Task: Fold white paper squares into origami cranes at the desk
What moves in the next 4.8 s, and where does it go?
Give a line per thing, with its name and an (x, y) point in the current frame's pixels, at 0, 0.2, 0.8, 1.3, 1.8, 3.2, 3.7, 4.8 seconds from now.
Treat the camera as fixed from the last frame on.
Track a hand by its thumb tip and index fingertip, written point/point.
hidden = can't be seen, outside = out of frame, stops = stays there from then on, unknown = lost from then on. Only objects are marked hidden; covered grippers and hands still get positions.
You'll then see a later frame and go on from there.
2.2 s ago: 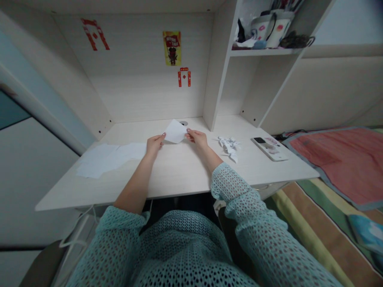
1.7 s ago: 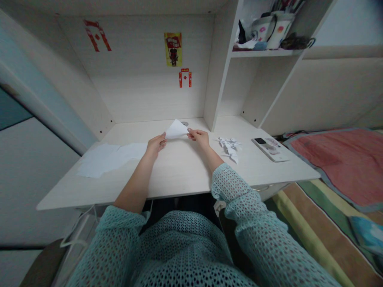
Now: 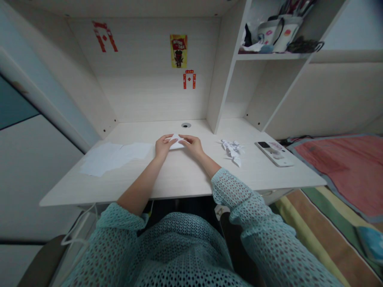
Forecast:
right hand: (180, 142)/(179, 137) (180, 142)/(179, 136) (179, 142)/(179, 135) (180, 142)/(178, 136) (180, 143)/(178, 138) (179, 139)/(179, 141) (179, 139)/(179, 142) (180, 139)/(182, 146)

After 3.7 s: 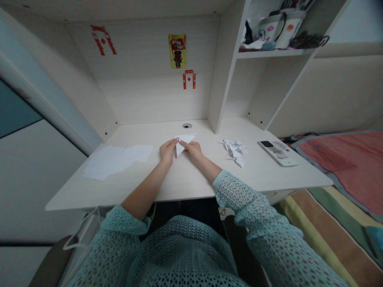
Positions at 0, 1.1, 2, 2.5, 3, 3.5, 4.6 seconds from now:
left hand: (178, 139)/(177, 140) (180, 139)/(178, 140) (182, 145)/(180, 148) (180, 144)/(178, 148) (181, 147)/(177, 147) (178, 142)/(175, 144) (170, 137)/(170, 137)
right hand: (180, 141)/(180, 144) (181, 142)/(184, 148) (194, 134)/(195, 138) (199, 130)/(195, 133) (187, 141)/(186, 137) (185, 145)/(186, 139) (175, 150)/(177, 153)

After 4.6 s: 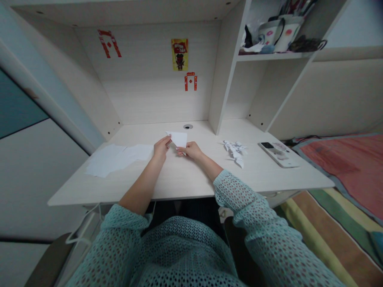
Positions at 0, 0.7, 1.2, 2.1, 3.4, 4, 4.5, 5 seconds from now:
left hand: (172, 136)/(172, 136) (163, 135)/(164, 140) (159, 137)/(161, 141) (161, 134)/(165, 136) (175, 138)/(171, 135) (182, 143)/(180, 142) (182, 145)/(179, 146) (180, 143)/(177, 142)
right hand: (176, 148)/(178, 152) (175, 151)/(178, 154) (174, 152)/(177, 154) (179, 145)/(182, 150) (180, 149)/(185, 152) (184, 140)/(185, 143) (201, 130)/(200, 132) unknown

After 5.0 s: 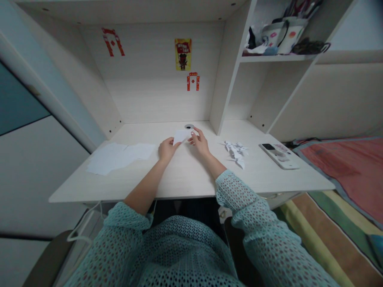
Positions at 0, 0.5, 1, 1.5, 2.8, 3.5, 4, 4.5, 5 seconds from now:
white paper square: (181, 136) (188, 142) (187, 140) (189, 140) (184, 138) (180, 137) (180, 136) (180, 141) (181, 143)
left hand: (181, 143)/(178, 142) (184, 147)/(184, 139) (186, 146)/(183, 140) (188, 147)/(186, 140) (178, 137)/(178, 143) (175, 139)/(175, 136) (173, 140)/(176, 139) (177, 135)/(175, 137) (183, 143)/(180, 136)

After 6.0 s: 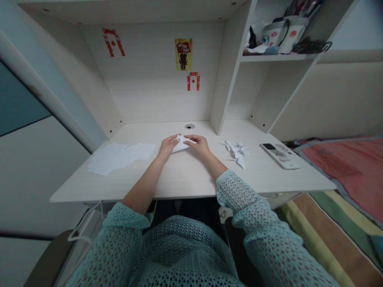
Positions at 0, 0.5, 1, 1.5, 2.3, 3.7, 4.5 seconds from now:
left hand: (181, 140)/(180, 135) (181, 140)/(181, 137) (181, 139)/(181, 137) (179, 139)/(180, 139) (181, 141)/(179, 140) (176, 137)/(175, 138) (174, 136)/(175, 140)
right hand: (185, 142)/(185, 138) (185, 143)/(183, 138) (184, 144)/(182, 139) (183, 145)/(181, 140) (184, 144)/(183, 139) (187, 139)/(189, 136) (180, 142)/(183, 148)

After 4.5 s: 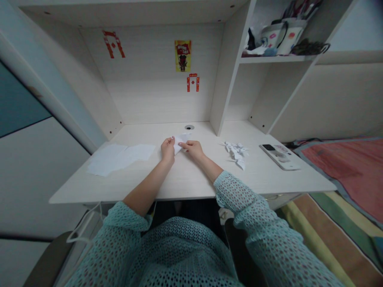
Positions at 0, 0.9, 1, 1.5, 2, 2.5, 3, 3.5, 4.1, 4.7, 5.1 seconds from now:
white paper square: (181, 142) (184, 137) (183, 137) (183, 140) (184, 141) (185, 140) (184, 141) (186, 134) (185, 135) (184, 136) (180, 140)
left hand: (174, 136)/(175, 141) (186, 141)/(184, 140) (186, 142)/(184, 145) (186, 145)/(185, 148) (186, 146)/(185, 150) (186, 146)/(185, 148) (183, 144)/(180, 145) (181, 141)/(176, 136) (182, 141)/(182, 142) (180, 139)/(180, 140) (171, 135)/(171, 136)
right hand: (180, 143)/(183, 148) (186, 140)/(188, 146) (186, 140)/(188, 146) (188, 138)/(191, 144) (196, 134)/(197, 139) (200, 132)/(197, 139) (188, 142)/(189, 141) (185, 142)/(188, 146) (182, 145)/(182, 147) (180, 147)/(181, 149) (177, 150)/(179, 152)

